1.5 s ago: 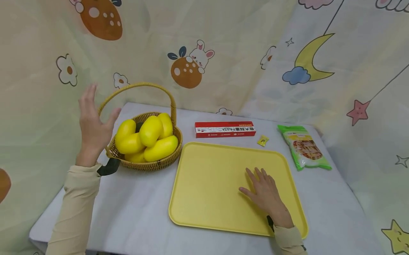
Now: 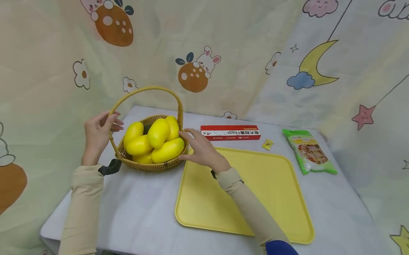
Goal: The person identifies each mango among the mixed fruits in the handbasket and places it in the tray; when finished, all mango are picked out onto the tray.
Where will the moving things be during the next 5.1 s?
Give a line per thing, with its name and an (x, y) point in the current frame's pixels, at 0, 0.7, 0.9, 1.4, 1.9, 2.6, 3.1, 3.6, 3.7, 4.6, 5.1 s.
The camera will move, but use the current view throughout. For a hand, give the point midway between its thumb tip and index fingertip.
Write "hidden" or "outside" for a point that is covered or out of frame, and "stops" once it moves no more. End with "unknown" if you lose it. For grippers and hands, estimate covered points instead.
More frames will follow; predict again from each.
yellow mango: (158, 132) (158, 132) (158, 132) (157, 134) (175, 124) (198, 138) (198, 153) stops
right hand: (179, 146) (160, 131) (157, 131) (155, 135) (174, 128) (198, 140) (198, 153) (196, 154) (197, 154) (192, 140) (174, 144)

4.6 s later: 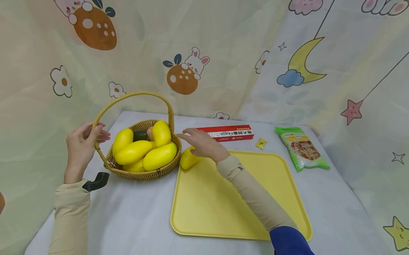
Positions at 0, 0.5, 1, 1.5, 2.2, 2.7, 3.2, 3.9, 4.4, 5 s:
yellow mango: (160, 157) (160, 157) (158, 159) (158, 160) (158, 159) (174, 145) (205, 145) (216, 155) (214, 158) (209, 159)
right hand: (184, 144) (165, 149) (158, 160) (157, 162) (157, 160) (176, 147) (208, 146) (218, 154) (216, 157) (212, 158)

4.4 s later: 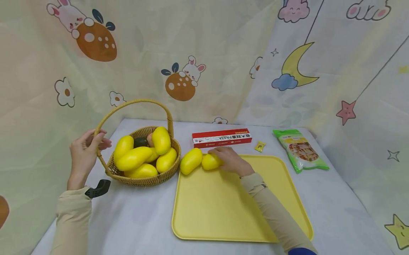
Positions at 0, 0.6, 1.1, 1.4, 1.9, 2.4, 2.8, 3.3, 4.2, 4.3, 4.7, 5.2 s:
yellow mango: (134, 159) (134, 159) (134, 159) (134, 159) (134, 159) (134, 159) (133, 159) (132, 160) (134, 157) (134, 155) (140, 153) (155, 160)
right hand: (215, 161) (211, 161) (201, 159) (186, 157) (160, 156) (140, 155) (136, 156) (134, 158) (138, 156) (138, 154) (143, 152) (158, 158)

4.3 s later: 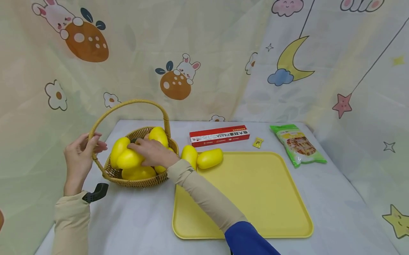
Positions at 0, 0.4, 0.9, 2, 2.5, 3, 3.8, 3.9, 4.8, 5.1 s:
yellow mango: (131, 157) (137, 155) (152, 161) (185, 180) (188, 185) stops
right hand: (134, 156) (140, 154) (155, 160) (187, 178) (189, 182) (190, 182) (177, 170) (173, 166) (159, 143) (156, 141)

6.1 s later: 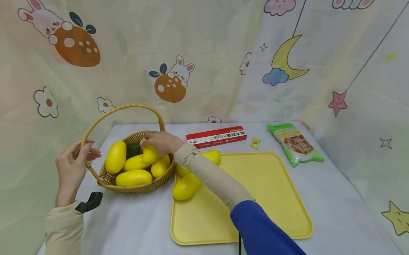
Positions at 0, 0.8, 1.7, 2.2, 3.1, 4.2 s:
yellow mango: (150, 153) (148, 157) (179, 148) (204, 156) (216, 169) (214, 173)
right hand: (149, 155) (149, 159) (179, 150) (205, 158) (217, 170) (215, 174)

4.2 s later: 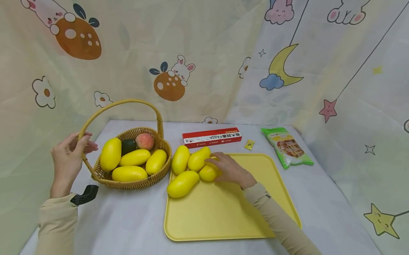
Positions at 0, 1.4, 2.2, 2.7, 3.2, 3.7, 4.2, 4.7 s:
right hand: (211, 172) (165, 157) (155, 159) (151, 163) (150, 165) (150, 168) (149, 167) (151, 159)

